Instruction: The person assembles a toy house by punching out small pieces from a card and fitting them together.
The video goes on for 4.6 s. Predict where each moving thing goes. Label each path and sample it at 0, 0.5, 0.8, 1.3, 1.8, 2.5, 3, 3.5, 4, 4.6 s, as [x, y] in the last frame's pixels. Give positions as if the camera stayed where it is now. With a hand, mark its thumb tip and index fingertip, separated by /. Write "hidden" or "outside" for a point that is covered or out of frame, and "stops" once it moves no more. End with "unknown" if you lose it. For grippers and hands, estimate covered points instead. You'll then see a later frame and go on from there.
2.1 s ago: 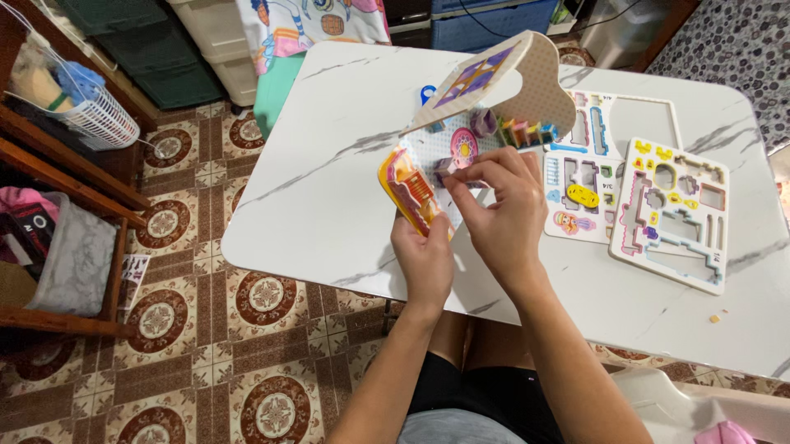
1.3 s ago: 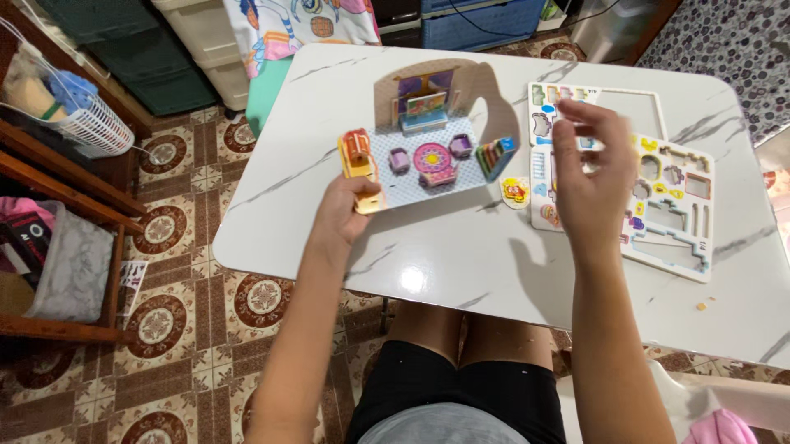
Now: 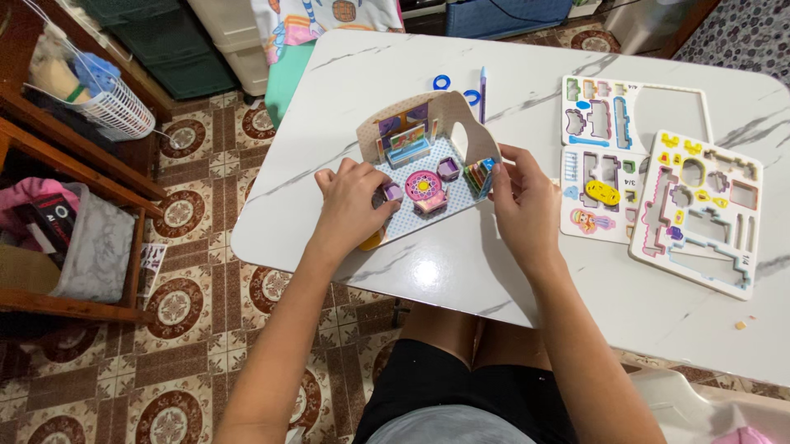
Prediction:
cardboard toy house: [420, 175] [425, 175] [422, 175] [425, 173] [412, 158] [388, 144] stops
left hand: [400, 208]/[387, 190] [399, 183]/[419, 155] [416, 179]/[446, 174] [377, 191]/[354, 141] [385, 240]/[323, 152] [418, 193]/[377, 147] [545, 215]/[538, 179] [566, 205]/[551, 170] [592, 200]/[589, 202] [578, 198]/[583, 207]
right hand: [496, 166]/[495, 150] [496, 164]/[498, 149] [492, 166]/[496, 149] [482, 176]/[501, 147] [473, 141]/[478, 125] [600, 153]/[600, 134] [594, 203]/[608, 187] [604, 193]/[615, 185] [626, 220]/[618, 216] [638, 226]/[623, 227]

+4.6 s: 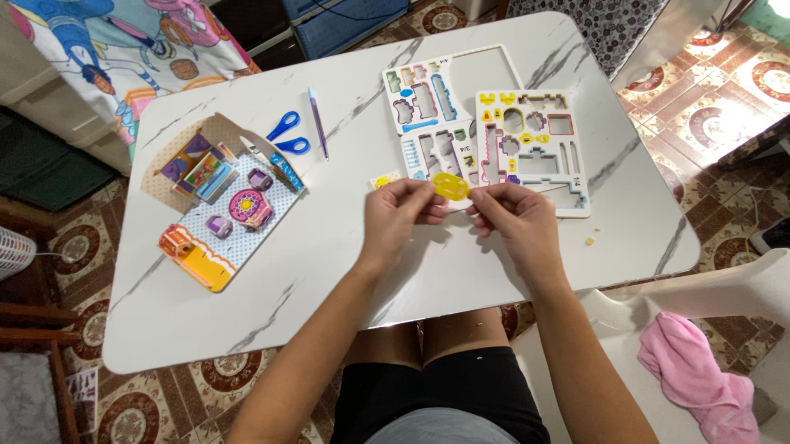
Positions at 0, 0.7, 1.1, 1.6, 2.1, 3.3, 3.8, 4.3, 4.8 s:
yellow oval base piece: [451, 186] [415, 172] [415, 172] [415, 172] [415, 172] [415, 172] [415, 172] [415, 172] hidden
punch-out card with yellow pieces: [532, 152] [527, 159] [523, 164] [441, 196] [432, 200] [417, 114] [387, 79] [377, 73] [363, 77]
small yellow tab piece: [507, 99] [504, 103] [517, 97] [413, 127] [403, 129] [425, 41] [412, 149] [422, 137] [419, 138]
small yellow tab piece: [486, 99] [483, 103] [495, 95] [388, 129] [380, 131] [396, 38] [390, 162] [408, 156] [411, 162]
left hand: [429, 185]/[439, 190] [399, 156]/[395, 161] [395, 138]/[398, 138] [402, 132]/[404, 142] [394, 135]/[398, 130] [326, 112]/[349, 109] [390, 134]/[405, 120] [399, 138]/[402, 131] [407, 143]/[408, 137]
right hand: [480, 193]/[473, 196] [538, 115]/[543, 97] [554, 109]/[561, 98] [452, 120]/[450, 113] [418, 128]/[422, 125] [442, 47]/[445, 35] [429, 152]/[423, 152] [435, 136]/[433, 142] [422, 139]/[419, 140]

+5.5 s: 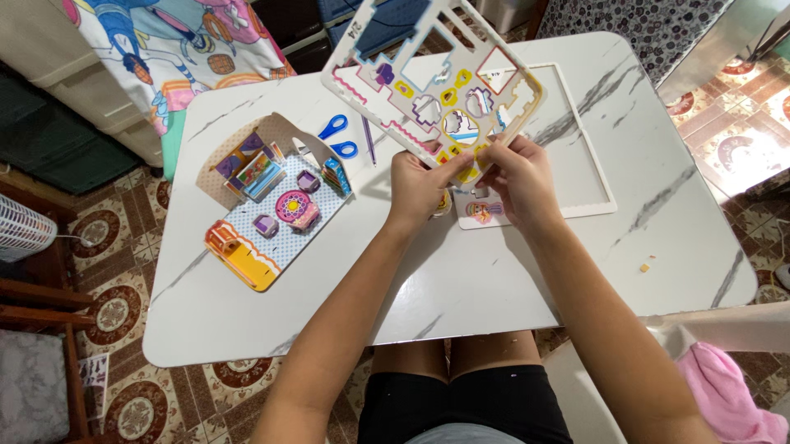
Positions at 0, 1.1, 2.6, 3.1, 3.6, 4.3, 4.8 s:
punch-out card with yellow pieces: [434, 80] [439, 80] [441, 75] [430, 85] [443, 98] [452, 104] [457, 106]
right hand: [488, 150]/[486, 146] [487, 160]/[484, 156] [492, 153]/[487, 155] [511, 143]/[486, 138] [495, 149]/[484, 129] [489, 156]/[491, 133] [490, 158]/[492, 133]

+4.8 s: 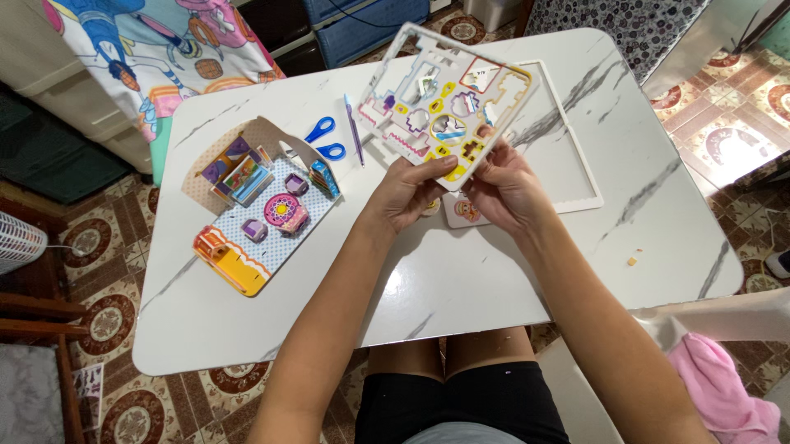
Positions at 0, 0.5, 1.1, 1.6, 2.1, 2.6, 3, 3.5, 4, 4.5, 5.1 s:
punch-out card with yellow pieces: [443, 105] [384, 79] [403, 82] [422, 80] [423, 81] [427, 82] [421, 77] [415, 79] [434, 85] [417, 73] [428, 83]
small yellow tab piece: [473, 149] [486, 164] hidden hidden hidden hidden hidden hidden hidden hidden hidden
small yellow tab piece: [456, 173] [436, 156] [448, 161] [463, 157] [464, 157] [467, 162] [464, 158] [461, 158] [462, 171] [460, 154] [469, 148]
left hand: [450, 162]/[456, 149] [431, 144]/[427, 137] [439, 146]/[437, 144] [442, 146]/[446, 147] [447, 151]/[449, 149] [450, 154]/[451, 153] [447, 152]/[450, 150] [440, 147]/[443, 146] [447, 157]/[449, 158] [436, 142]/[439, 139] [450, 150]/[441, 144]
right hand: [477, 156]/[478, 131] [496, 162]/[505, 148] [487, 136]/[478, 143] [470, 152]/[469, 152] [466, 157]/[462, 157] [469, 162]/[462, 155] [469, 160]/[462, 157] [474, 155]/[463, 153] [463, 172]/[463, 161] [474, 159]/[461, 154] [480, 149]/[472, 150]

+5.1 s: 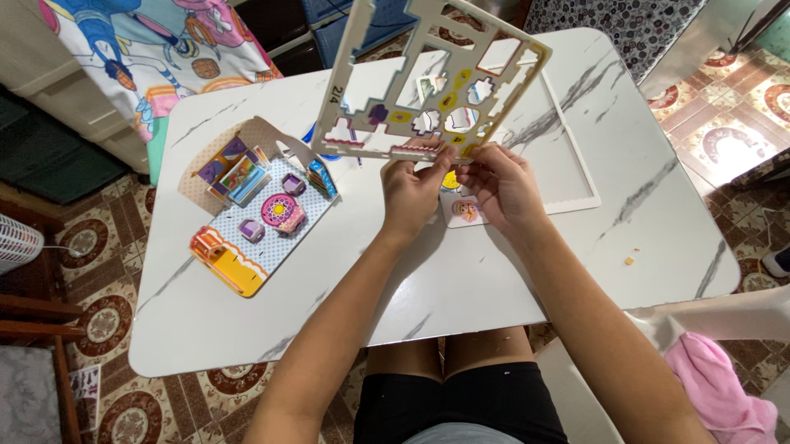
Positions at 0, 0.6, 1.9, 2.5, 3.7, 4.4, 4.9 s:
punch-out card with yellow pieces: [428, 84] [426, 81] [418, 76] [416, 78] [408, 72] [483, 73] [487, 101]
small yellow tab piece: [469, 149] [467, 149] [464, 154] [465, 160] hidden [568, 160] hidden
left hand: [450, 151]/[441, 145] [448, 144]/[444, 141] [440, 150]/[431, 125] [444, 158]/[444, 152] [433, 147]/[430, 133] [449, 113]/[442, 87] [434, 112]/[438, 121]
right hand: [480, 150]/[472, 151] [482, 147]/[475, 145] [476, 155]/[475, 151] [472, 164]/[491, 138] [507, 135]/[508, 148] [569, 148]/[572, 133] [519, 170]/[525, 154]

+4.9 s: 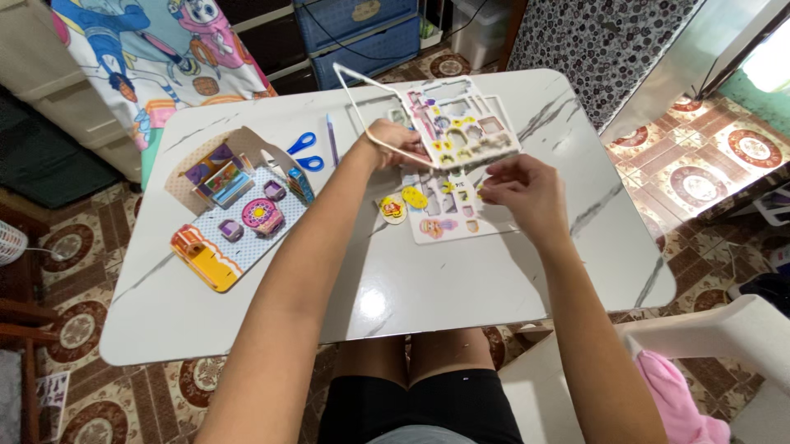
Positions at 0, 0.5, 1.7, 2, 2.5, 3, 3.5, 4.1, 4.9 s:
yellow oval base piece: [415, 197] [415, 197] [430, 188] [436, 194] [432, 190] [417, 181] [402, 168] [396, 166] [441, 211]
small yellow tab piece: [457, 186] [457, 186] [457, 186] [457, 186] [457, 186] [459, 193] [417, 231] [382, 241] hidden
small yellow tab piece: hidden hidden [487, 208] [478, 200] [473, 194] hidden hidden [396, 244] hidden
left hand: [417, 131]/[420, 139] [337, 135]/[363, 142] [426, 198]/[432, 176] [428, 203]/[437, 182] [423, 203]/[432, 177] [414, 194]/[416, 170] [399, 179]/[400, 156] [395, 177]/[397, 155] [438, 215]/[440, 202]
right hand: [487, 187]/[493, 173] [464, 196]/[463, 183] [498, 201]/[496, 194] [484, 198]/[483, 188] [478, 187]/[474, 178] [467, 192]/[464, 184] [430, 224]/[427, 221] [403, 242]/[400, 227] [517, 147]/[524, 146]

